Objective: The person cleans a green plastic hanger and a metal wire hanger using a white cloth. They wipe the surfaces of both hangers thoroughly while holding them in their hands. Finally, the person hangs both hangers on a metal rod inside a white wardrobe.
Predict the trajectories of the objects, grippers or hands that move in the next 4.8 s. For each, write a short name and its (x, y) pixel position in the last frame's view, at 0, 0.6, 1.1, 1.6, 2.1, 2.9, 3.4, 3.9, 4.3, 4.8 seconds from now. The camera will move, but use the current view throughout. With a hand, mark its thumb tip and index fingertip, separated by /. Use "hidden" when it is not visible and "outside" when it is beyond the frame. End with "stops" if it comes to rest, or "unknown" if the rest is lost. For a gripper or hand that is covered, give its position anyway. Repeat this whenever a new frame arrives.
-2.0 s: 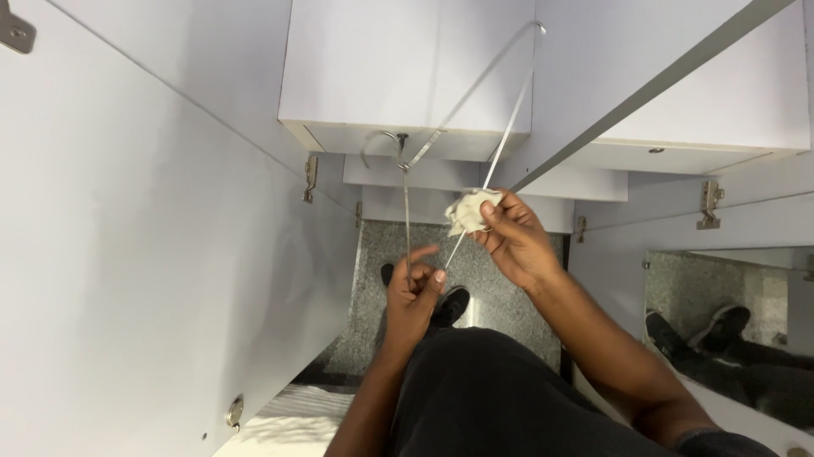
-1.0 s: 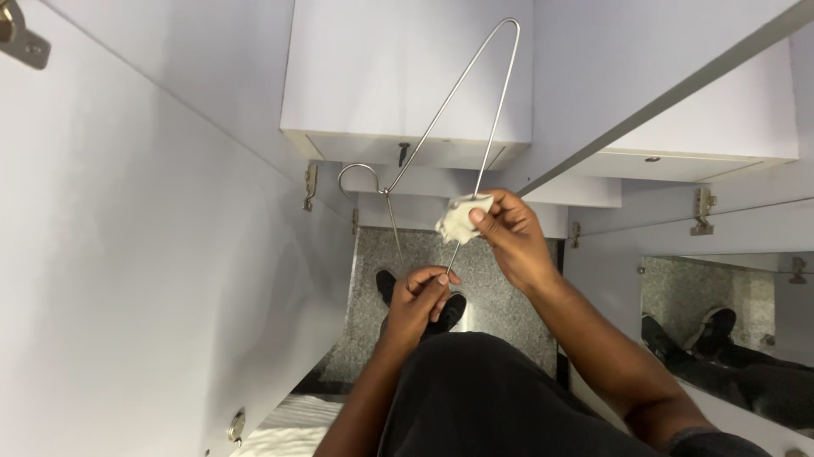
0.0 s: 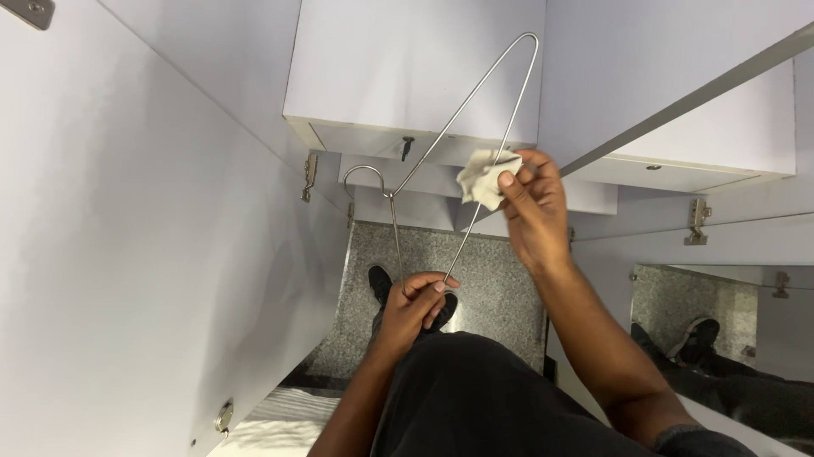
metal wire hanger: (439, 197) (454, 201) (456, 193) (419, 227) (424, 244) (426, 260) (427, 263) (414, 266) (419, 266) (420, 270)
white cloth: (487, 178) (479, 198) (487, 196) (446, 243) (470, 224) (478, 225) (501, 193) (487, 216) (498, 214) (443, 245)
left hand: (442, 284)/(456, 285) (446, 283)/(458, 278) (450, 279)/(451, 263) (441, 265)/(377, 220) (383, 255)/(395, 241) (380, 266)/(391, 278) (386, 263)/(395, 278) (387, 257)/(390, 274) (394, 256)/(397, 274) (397, 260)/(398, 277)
right hand: (505, 181)/(500, 164) (490, 199)/(503, 186) (506, 186)/(501, 173) (459, 233)/(459, 223) (486, 216)/(483, 203) (500, 210)/(492, 201) (527, 180)/(518, 171) (485, 218)/(475, 205) (494, 214)/(487, 198) (448, 255)/(434, 245)

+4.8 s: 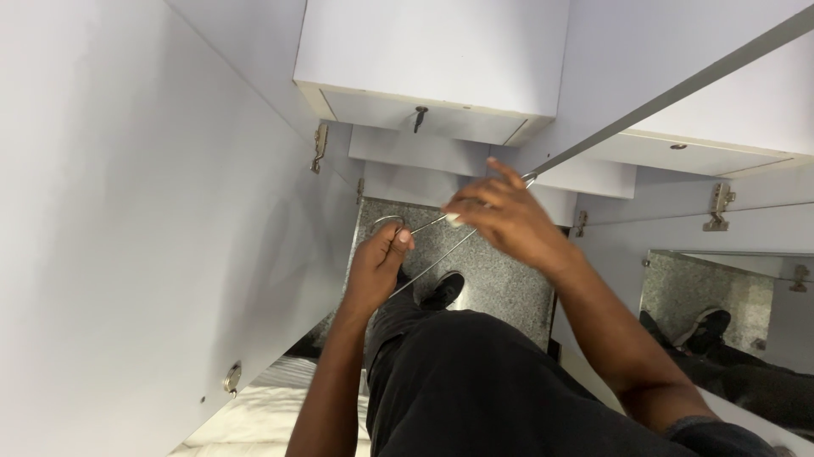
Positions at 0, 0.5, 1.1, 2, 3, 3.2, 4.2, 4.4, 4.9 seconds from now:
metal wire hanger: (430, 244) (430, 250) (420, 255) (420, 201) (424, 229) (431, 237) (434, 233) (432, 242) (438, 249)
white cloth: (454, 218) (452, 230) (451, 235) (439, 283) (554, 246) (552, 212) (448, 227) (449, 243) (479, 221)
left hand: (407, 232)/(408, 249) (412, 231)/(413, 243) (400, 235)/(398, 247) (379, 203)/(397, 211) (396, 231)/(375, 217) (392, 238)/(388, 240) (420, 250)/(417, 257) (437, 255)/(420, 264) (420, 237)/(409, 262)
right hand: (459, 229)/(445, 218) (457, 224)/(450, 214) (455, 230)/(446, 218) (419, 292)/(419, 264) (528, 240)/(520, 233) (524, 219)/(526, 214) (450, 239)/(441, 215) (448, 247)/(438, 231) (467, 230)/(473, 212)

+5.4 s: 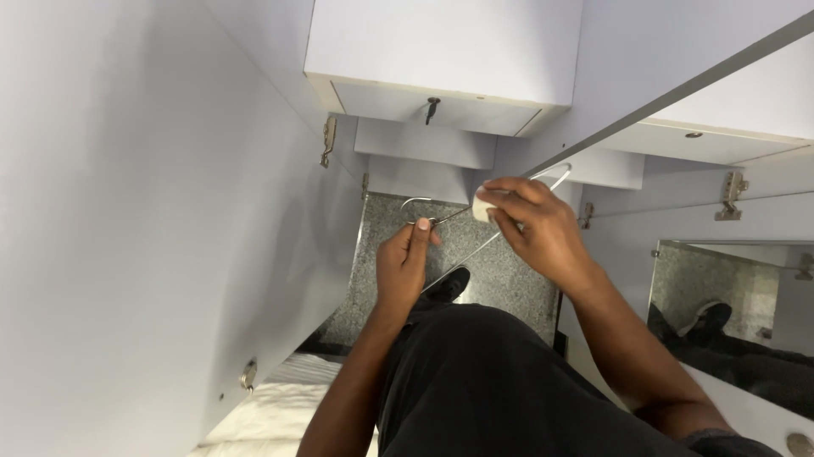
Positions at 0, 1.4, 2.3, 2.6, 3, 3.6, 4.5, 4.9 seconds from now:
metal wire hanger: (445, 241) (432, 183) (483, 218) (466, 216) (438, 218) (415, 234) (410, 246) (408, 244)
white cloth: (485, 206) (455, 148) (497, 182) (514, 149) (451, 183) (438, 208) (426, 219) (462, 195)
left hand: (426, 223)/(438, 243) (406, 168)/(419, 197) (456, 205)/(467, 223) (439, 206)/(453, 225) (410, 207)/(422, 224) (398, 220)/(406, 237) (391, 231)/(403, 248) (390, 229)/(403, 248)
right hand: (484, 217)/(475, 204) (459, 161)/(445, 140) (502, 187)/(495, 185) (511, 170)/(501, 178) (461, 202)/(454, 207) (437, 228)/(425, 203) (435, 236)/(420, 216) (465, 211)/(455, 193)

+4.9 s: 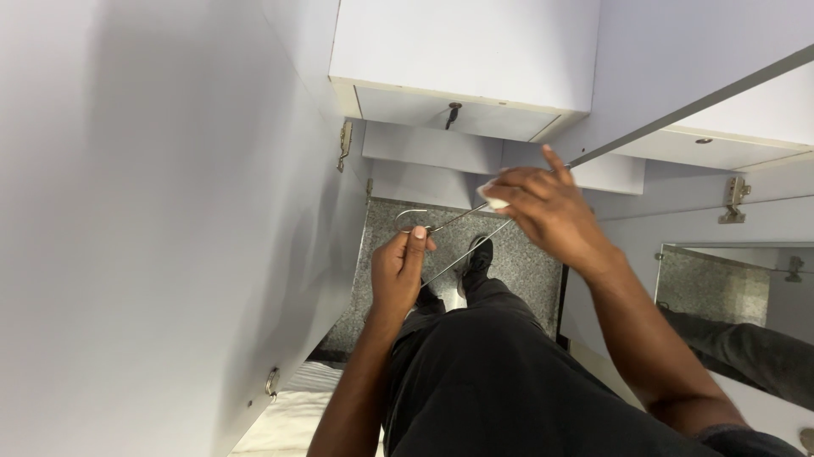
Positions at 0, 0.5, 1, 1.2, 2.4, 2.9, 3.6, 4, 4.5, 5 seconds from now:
metal wire hanger: (439, 245) (440, 243) (435, 238) (433, 240) (435, 239) (436, 238) (439, 248) (457, 228) (432, 220) (423, 233)
white cloth: (493, 197) (506, 189) (488, 186) (516, 170) (554, 157) (552, 154) (460, 234) (464, 209) (464, 227) (510, 199)
left hand: (422, 230)/(432, 249) (420, 228)/(431, 246) (415, 220)/(426, 242) (411, 222)/(424, 243) (403, 225)/(418, 246) (402, 218)/(415, 243) (431, 224)/(425, 250) (428, 228)/(423, 222) (449, 221)/(453, 206) (456, 223)/(454, 222)
right hand: (496, 212)/(486, 194) (502, 211)/(494, 189) (491, 208)/(481, 183) (512, 192)/(502, 169) (548, 177)/(542, 150) (563, 159)/(557, 146) (453, 244)/(441, 223) (459, 214)/(454, 211) (455, 235)/(450, 219) (522, 203)/(519, 188)

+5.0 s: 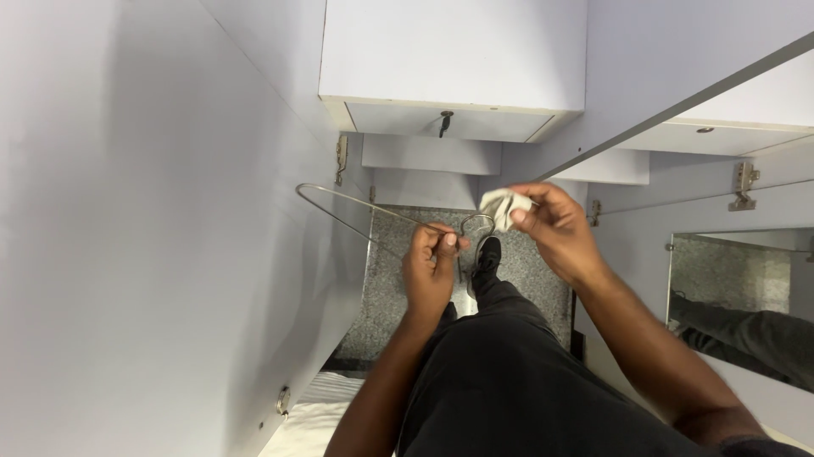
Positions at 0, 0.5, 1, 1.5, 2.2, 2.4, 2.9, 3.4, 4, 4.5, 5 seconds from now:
metal wire hanger: (420, 248) (410, 253) (422, 237) (442, 237) (465, 250) (476, 245) (476, 245) (475, 269) (514, 256) (509, 249) (512, 264)
white cloth: (504, 208) (487, 226) (491, 217) (509, 221) (533, 227) (538, 229) (536, 212) (524, 225) (529, 223) (544, 169) (521, 255)
left hand: (452, 235)/(450, 234) (454, 247)/(453, 243) (466, 237)/(457, 227) (486, 237)/(475, 224) (509, 244)/(495, 224) (520, 243)/(509, 222) (524, 250)/(511, 228) (510, 273)/(500, 253) (507, 257)/(504, 240) (494, 262)/(498, 258) (495, 264)/(501, 261)
right hand: (516, 211)/(512, 197) (485, 236)/(475, 216) (488, 231)/(473, 216) (511, 225)/(497, 206) (533, 233)/(520, 217) (537, 238)/(524, 222) (535, 214)/(526, 202) (531, 230)/(521, 213) (530, 241)/(519, 226) (551, 174)/(540, 142) (541, 268)/(517, 240)

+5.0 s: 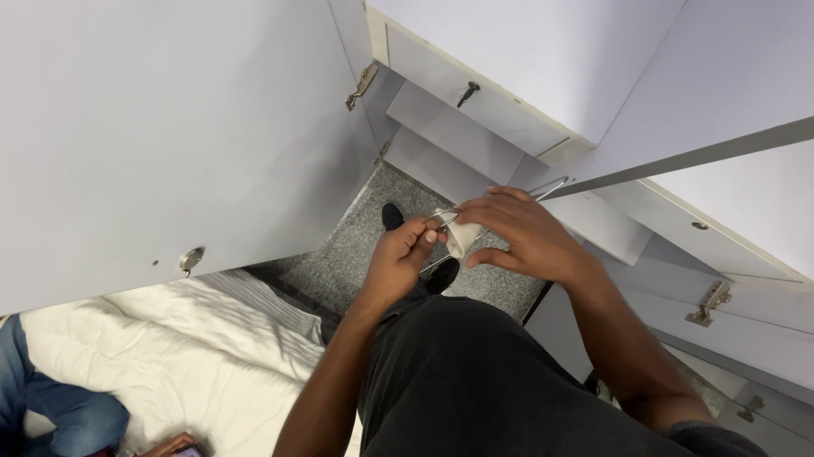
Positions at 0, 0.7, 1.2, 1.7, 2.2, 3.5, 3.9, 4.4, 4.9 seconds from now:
metal wire hanger: (452, 241) (453, 244) (461, 240) (460, 239) (427, 233) (385, 227) (387, 215) (390, 214) (373, 203)
white cloth: (459, 232) (485, 218) (495, 216) (485, 229) (447, 223) (414, 216) (413, 203) (448, 206) (457, 197)
left hand: (436, 232)/(443, 235) (435, 232)/(444, 232) (439, 231)/(447, 232) (458, 237)/(453, 225) (421, 219)/(420, 211) (388, 206)/(393, 200) (387, 192)/(391, 191) (391, 190)/(395, 190) (373, 178)/(377, 180)
right hand: (471, 254)/(463, 216) (482, 231)/(475, 210) (494, 228)/(488, 209) (477, 238)/(477, 215) (444, 233)/(443, 213) (413, 225)/(417, 208) (415, 215)/(417, 197) (444, 216)/(448, 202) (452, 204)/(457, 192)

